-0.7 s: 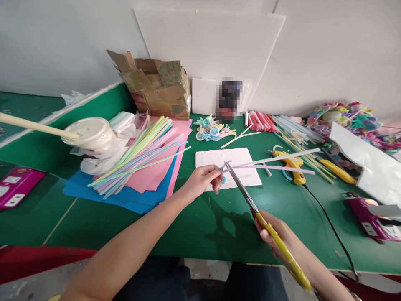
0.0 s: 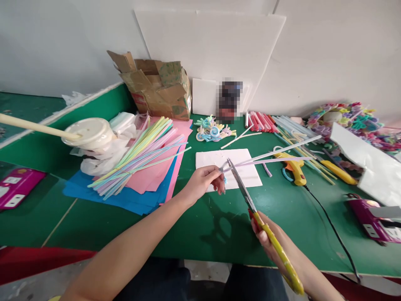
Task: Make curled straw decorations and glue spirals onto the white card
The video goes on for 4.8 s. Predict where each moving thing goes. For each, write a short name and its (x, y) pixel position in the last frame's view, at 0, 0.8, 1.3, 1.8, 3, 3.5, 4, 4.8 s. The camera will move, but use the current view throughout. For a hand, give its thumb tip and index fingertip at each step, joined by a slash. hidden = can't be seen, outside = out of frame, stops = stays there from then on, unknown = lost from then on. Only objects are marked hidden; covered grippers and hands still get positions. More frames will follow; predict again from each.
scissors with yellow and red handles: (257, 217) (255, 214) (256, 215) (253, 214) (295, 205) stops
small pastel straw bow: (224, 168) (223, 168) (222, 168) (223, 169) (206, 156) (207, 159) stops
long lilac straw: (273, 161) (264, 169) (270, 164) (262, 165) (253, 152) (253, 152) (252, 144) (304, 160)
long pale blue straw: (276, 152) (268, 161) (276, 154) (266, 158) (254, 143) (254, 143) hidden hidden
left hand: (222, 171)/(222, 181) (222, 170)/(220, 181) (222, 169)/(221, 179) (222, 171)/(221, 181) (207, 159)/(208, 167) stops
right hand: (254, 228)/(257, 238) (248, 219)/(261, 235) (251, 227)/(257, 238) (247, 221)/(258, 235) (293, 213)/(304, 217) (259, 158)/(257, 144) (258, 146)/(255, 146) (299, 156)/(307, 159)

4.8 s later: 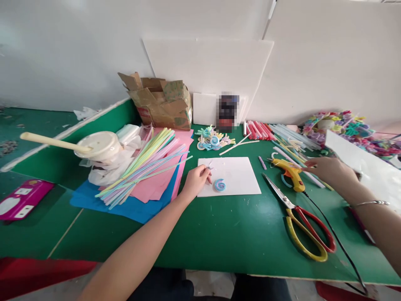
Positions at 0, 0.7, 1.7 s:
right hand: (297, 163)/(304, 166) (217, 116)/(236, 109) (220, 114)/(235, 108)

